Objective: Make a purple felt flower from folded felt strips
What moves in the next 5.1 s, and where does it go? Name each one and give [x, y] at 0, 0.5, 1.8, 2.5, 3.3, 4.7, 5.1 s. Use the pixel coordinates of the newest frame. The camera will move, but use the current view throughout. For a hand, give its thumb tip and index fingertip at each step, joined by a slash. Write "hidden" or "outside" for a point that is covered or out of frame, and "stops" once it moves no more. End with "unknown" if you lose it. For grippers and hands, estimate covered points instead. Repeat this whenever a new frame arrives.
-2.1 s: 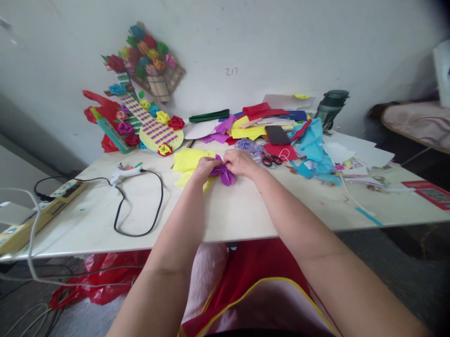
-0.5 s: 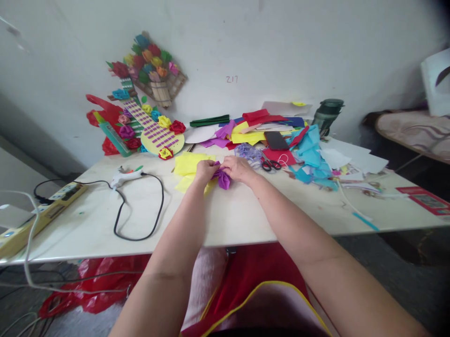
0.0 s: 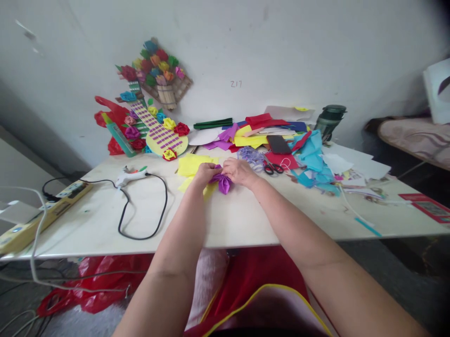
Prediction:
purple felt flower: [223, 181] [224, 171] [227, 169] [231, 173] stops
left hand: [225, 171]/[220, 172] [215, 152]/[219, 163] [230, 170]/[227, 165] [232, 173]/[232, 168] [231, 173]/[231, 168] stops
right hand: [223, 173]/[222, 177] [229, 164]/[227, 166] [230, 157]/[229, 160] [233, 164]/[235, 165] [236, 164]/[236, 162] stops

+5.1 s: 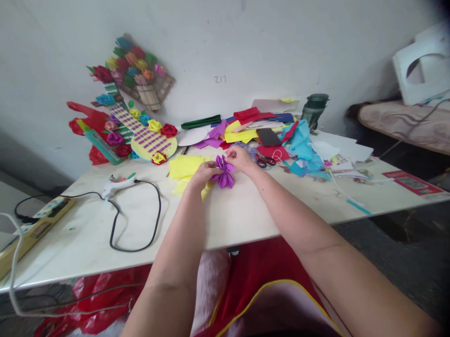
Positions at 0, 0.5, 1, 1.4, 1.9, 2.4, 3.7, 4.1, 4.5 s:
right hand: [226, 160]/[228, 158] [227, 160]/[225, 161] [226, 161]/[227, 163] [227, 161]/[227, 164] stops

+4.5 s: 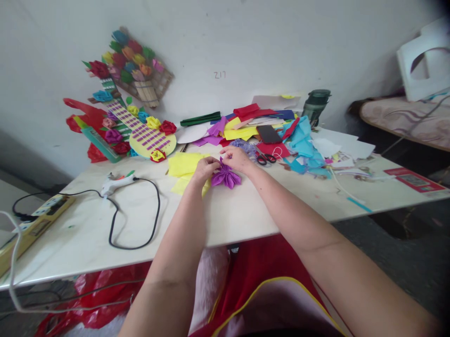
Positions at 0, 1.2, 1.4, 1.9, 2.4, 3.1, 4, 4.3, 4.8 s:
right hand: [224, 160]/[224, 165] [224, 160]/[224, 164] [224, 161]/[224, 165] [221, 161]/[222, 164] [220, 162]/[220, 164] [221, 162]/[221, 164] [224, 165]/[223, 166] [223, 164]/[223, 167] [217, 163]/[214, 166]

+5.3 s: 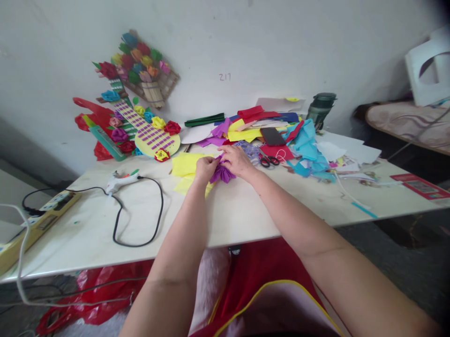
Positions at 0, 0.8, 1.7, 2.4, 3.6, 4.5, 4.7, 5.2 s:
purple felt flower: [221, 170] [217, 170] [220, 172] [216, 169] [221, 157] [218, 159] [220, 160] [223, 162]
left hand: [220, 159]/[216, 167] [218, 160]/[215, 164] [220, 161]/[214, 168] [214, 153]/[212, 160] [225, 159]/[218, 155] [221, 161]/[216, 158] [222, 162]/[218, 158] [223, 164]/[219, 159]
right hand: [222, 162]/[221, 164] [218, 161]/[215, 165] [222, 163]/[219, 168] [218, 162]/[216, 166] [228, 154]/[226, 155] [227, 153]/[223, 153] [229, 151]/[226, 149] [231, 152]/[227, 153]

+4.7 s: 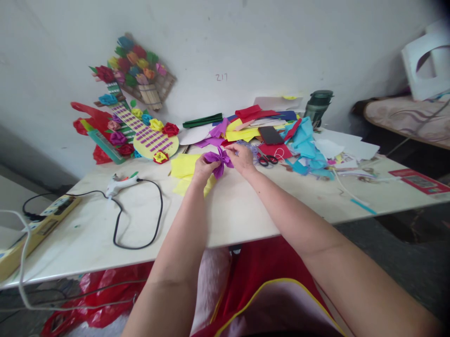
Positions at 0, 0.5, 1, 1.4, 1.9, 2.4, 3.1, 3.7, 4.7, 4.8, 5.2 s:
purple felt flower: [218, 160] [221, 162] [222, 163] [223, 164] [223, 163] [223, 166] [222, 172] stops
left hand: [221, 163]/[216, 159] [222, 164]/[218, 160] [223, 165]/[219, 161] [223, 167]/[219, 161] [223, 167]/[220, 162] [213, 149]/[217, 160] [221, 164]/[220, 166] [223, 164]/[219, 167] [218, 164]/[215, 167] stops
right hand: [227, 151]/[224, 150] [229, 152]/[225, 153] [228, 153]/[227, 155] [229, 156]/[227, 156] [230, 158]/[229, 160] [226, 158]/[224, 158] [223, 161]/[222, 163] stops

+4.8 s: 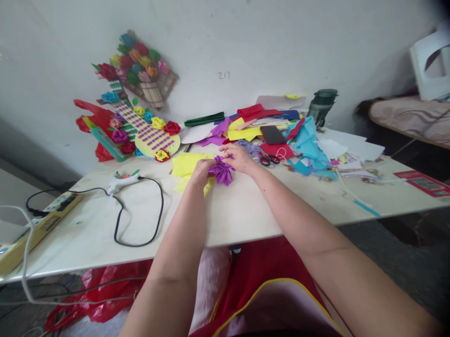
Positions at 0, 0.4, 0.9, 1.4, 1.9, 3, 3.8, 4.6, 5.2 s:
purple felt flower: [222, 169] [223, 170] [221, 173] [222, 168] [225, 166] [225, 171] [224, 168] [223, 164] [222, 159]
left hand: [219, 163]/[216, 165] [221, 162]/[217, 166] [220, 165]/[218, 167] [213, 147]/[220, 151] [229, 166]/[224, 159] [226, 173]/[226, 167] [225, 170]/[223, 165] [223, 167]/[223, 161] [223, 163]/[223, 157]
right hand: [222, 159]/[225, 163] [222, 159]/[224, 162] [222, 165]/[223, 167] [222, 157]/[222, 159] [225, 154]/[226, 157] [232, 166]/[227, 168] [227, 160]/[226, 162] [228, 158]/[225, 159] [228, 155]/[226, 157]

